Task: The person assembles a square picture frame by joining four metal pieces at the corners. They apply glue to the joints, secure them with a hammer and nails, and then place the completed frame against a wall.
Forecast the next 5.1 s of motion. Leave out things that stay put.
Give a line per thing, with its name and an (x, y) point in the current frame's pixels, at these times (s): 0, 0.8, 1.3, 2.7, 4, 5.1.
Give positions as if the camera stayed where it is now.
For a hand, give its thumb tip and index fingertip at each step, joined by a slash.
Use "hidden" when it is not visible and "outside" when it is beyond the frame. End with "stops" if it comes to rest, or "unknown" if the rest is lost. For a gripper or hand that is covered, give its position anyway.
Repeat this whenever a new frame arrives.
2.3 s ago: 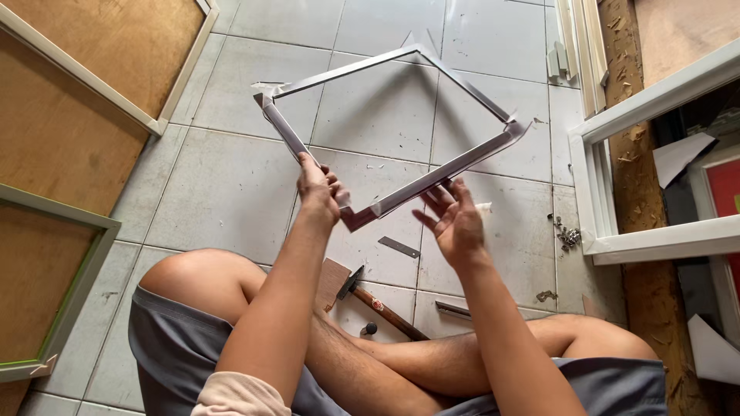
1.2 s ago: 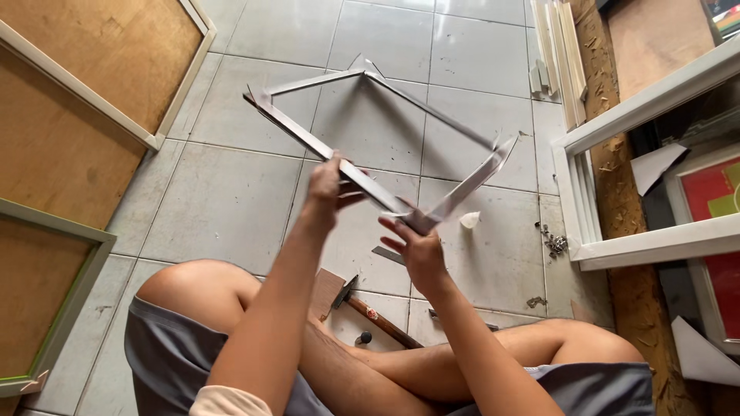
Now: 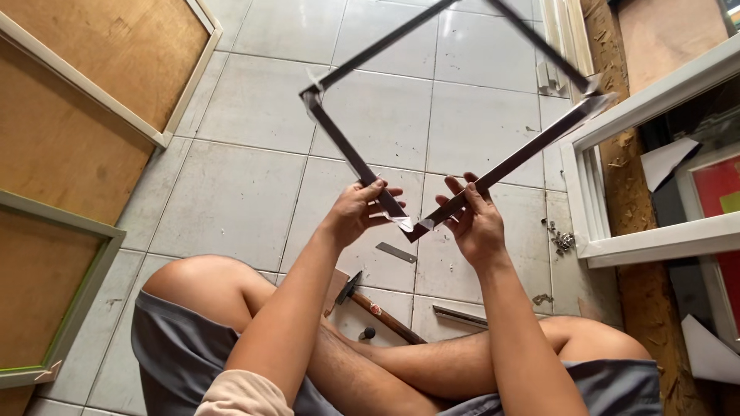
square picture frame: (451, 104) (500, 115) (506, 113) (543, 160) (517, 177) (514, 186)
small white glue bottle: (475, 217) (475, 217) (475, 217) (475, 217) (418, 207) (414, 210)
left hand: (383, 181)/(384, 183) (366, 190)/(351, 122) (378, 210)/(393, 152) (382, 215)/(394, 183) (399, 212)/(400, 187) (402, 210)/(402, 188)
right hand: (471, 185)/(468, 176) (440, 206)/(447, 210) (448, 205)/(455, 210) (409, 238)/(392, 221) (417, 216)/(416, 204) (411, 217)/(407, 205)

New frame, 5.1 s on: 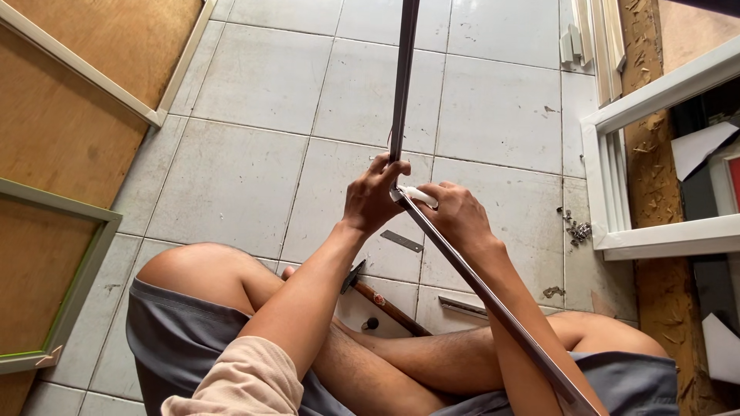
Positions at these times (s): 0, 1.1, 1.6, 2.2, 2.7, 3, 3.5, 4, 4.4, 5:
square picture frame: (532, 173) (536, 167) (534, 135) (457, 105) (428, 132) (421, 131) (414, 129) (405, 126) (399, 124) (395, 125)
small white glue bottle: (422, 198) (477, 193) hidden hidden hidden hidden hidden hidden (456, 214) (506, 210)
left hand: (409, 197)/(409, 174) (409, 198)/(404, 173) (402, 192)/(397, 161) (356, 136)/(365, 143) (345, 157)/(353, 164) (344, 153)/(350, 161) (346, 154)/(353, 163) (322, 154)/(350, 167) (315, 149)/(343, 161) (311, 149)/(340, 159)
right hand: (419, 205)/(414, 191) (469, 197)/(473, 183) (427, 208)/(448, 170) (486, 168)/(476, 171) (461, 172)/(445, 191) (454, 176)/(443, 191) (452, 179)/(446, 191) (453, 172)/(441, 186) (476, 217)/(454, 196) (502, 207)/(515, 198)

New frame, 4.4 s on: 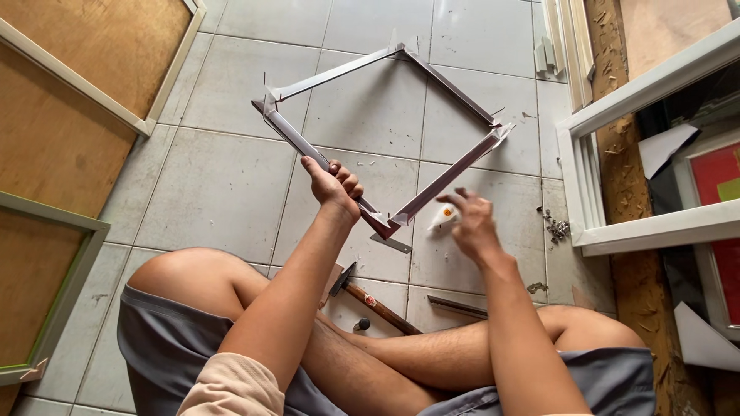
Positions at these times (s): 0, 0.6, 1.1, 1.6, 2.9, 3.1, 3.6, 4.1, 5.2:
square picture frame: (386, 132) (382, 132) (385, 129) (399, 126) stops
small white glue bottle: (443, 217) (490, 211) (496, 218) stops
left hand: (306, 156)/(333, 168) (301, 157)/(330, 166) (303, 159)/(335, 164) (356, 159)/(365, 179) (394, 192)/(376, 200) (395, 194)/(376, 202) (394, 193)/(375, 201) (382, 188)/(373, 196) (384, 192)/(380, 198)
right hand: (462, 220)/(441, 200) (487, 209)/(498, 201) (462, 216)/(467, 207) (408, 205)/(413, 210) (413, 198)/(401, 214) (401, 204)/(399, 216) (426, 201)/(406, 213) (410, 210)/(407, 228) (411, 224)/(412, 219)

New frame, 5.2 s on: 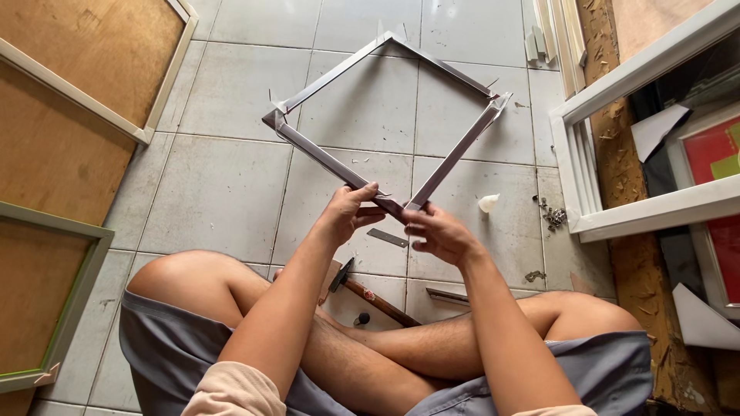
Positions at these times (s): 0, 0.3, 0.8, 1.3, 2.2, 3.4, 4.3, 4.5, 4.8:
square picture frame: (390, 119) (388, 118) (377, 113) (385, 111) (426, 132) (362, 116) (414, 121) (403, 115) (403, 115)
left hand: (376, 183)/(374, 190) (388, 198)/(370, 189) (403, 199)/(383, 186) (376, 168)/(354, 167) (342, 153)/(354, 174) (346, 161)/(336, 158) (353, 164)/(353, 160) (374, 171)/(359, 166) (419, 203)/(376, 178)
right hand: (404, 212)/(405, 208) (424, 190)/(419, 199) (400, 194)/(403, 196) (437, 178)/(437, 189) (494, 170)/(480, 172) (442, 178)/(415, 177) (393, 190)/(396, 199) (391, 191)/(396, 198) (431, 170)/(405, 186)

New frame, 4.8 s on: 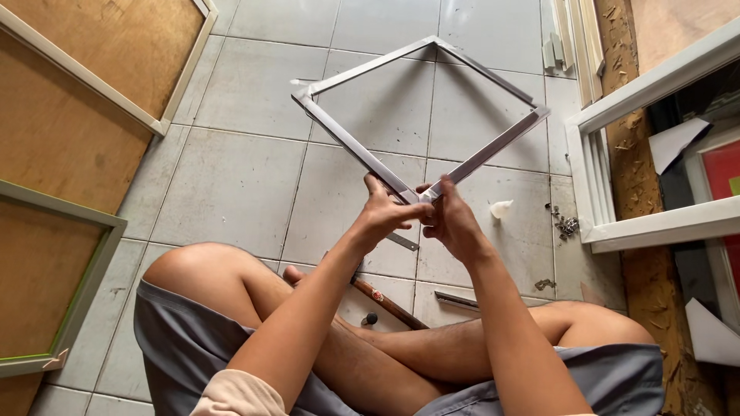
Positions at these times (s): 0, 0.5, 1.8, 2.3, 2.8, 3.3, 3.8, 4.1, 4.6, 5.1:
square picture frame: (422, 118) (383, 116) (368, 99) (405, 71) (423, 103) (417, 106) (405, 97) (402, 92) (406, 92) (417, 106)
small flat brown board: (337, 273) (337, 273) (337, 273) (337, 273) (337, 273) hidden hidden hidden (394, 198) (406, 208)
left hand: (436, 206)/(391, 180) (361, 153)/(355, 153) (379, 165)/(364, 154) (424, 163)/(412, 117) (395, 172)/(381, 154) (401, 188)/(393, 186) (376, 175)/(371, 173) (377, 167)/(373, 165) (375, 169)/(373, 169) (387, 199)/(381, 197)
right hand: (447, 174)/(420, 190) (481, 180)/(445, 190) (406, 207)/(391, 166) (407, 180)/(415, 174) (426, 188)/(428, 188) (420, 188)/(417, 193) (335, 284)/(335, 263) (323, 278)/(323, 269) (414, 198)/(414, 189) (414, 213)/(425, 193)

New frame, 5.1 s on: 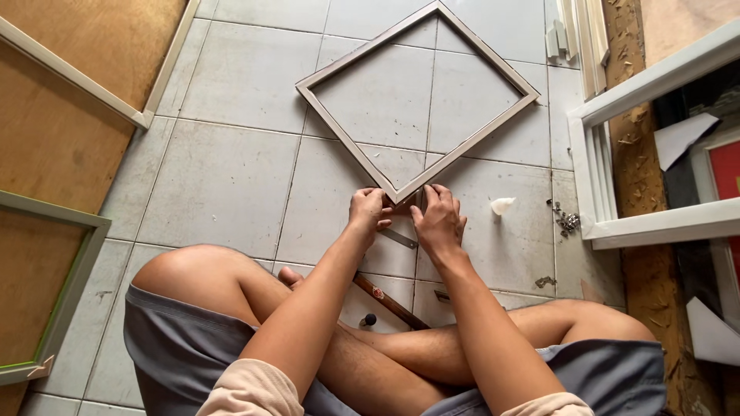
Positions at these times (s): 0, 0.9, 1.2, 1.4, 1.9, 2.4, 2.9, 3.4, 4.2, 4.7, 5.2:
small flat brown board: (406, 206) (398, 210) (391, 207) (398, 207) (400, 213) (394, 204) (400, 200) (407, 200) stops
left hand: (385, 194)/(378, 192) (394, 187)/(382, 176) (379, 179)/(376, 174) (373, 175)/(368, 169) (379, 183)/(377, 176) (380, 188)/(376, 184) (383, 196)/(374, 188) (377, 200)/(370, 188) (399, 216)/(393, 203) (404, 236)/(396, 204) (407, 211)/(409, 192)
right hand: (414, 209)/(425, 189) (398, 224)/(400, 200) (399, 220)/(401, 208) (404, 213)/(409, 186) (415, 190)/(415, 185) (402, 207)/(408, 195) (401, 206)/(406, 191) (419, 183)/(399, 174) (476, 172)/(465, 151) (569, 213)/(569, 208) (566, 210)/(566, 211)

